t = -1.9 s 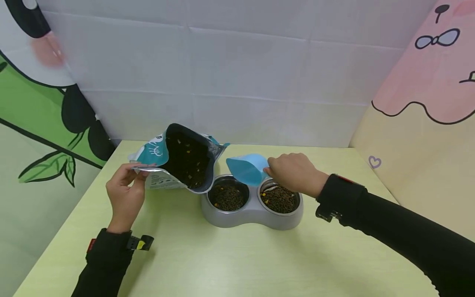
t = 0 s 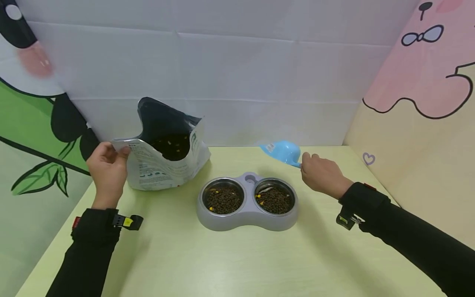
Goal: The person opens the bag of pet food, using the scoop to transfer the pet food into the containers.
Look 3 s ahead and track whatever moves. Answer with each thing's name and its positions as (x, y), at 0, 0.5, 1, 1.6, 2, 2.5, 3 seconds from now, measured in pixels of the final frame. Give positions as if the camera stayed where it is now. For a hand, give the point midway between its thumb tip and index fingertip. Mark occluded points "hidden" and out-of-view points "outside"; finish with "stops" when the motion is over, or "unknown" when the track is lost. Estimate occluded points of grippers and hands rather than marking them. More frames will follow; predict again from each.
white and teal pet food bag: (165, 150) (163, 147) (162, 143) (161, 141) (161, 141) (162, 141) hidden
light blue plastic scoop: (284, 153) (296, 157) (304, 163) (308, 167) (309, 176) (310, 182) hidden
left hand: (122, 144) (120, 137) (117, 130) (117, 126) stops
right hand: (300, 168) (309, 174) (316, 182) (317, 186) (319, 194) (321, 201) unknown

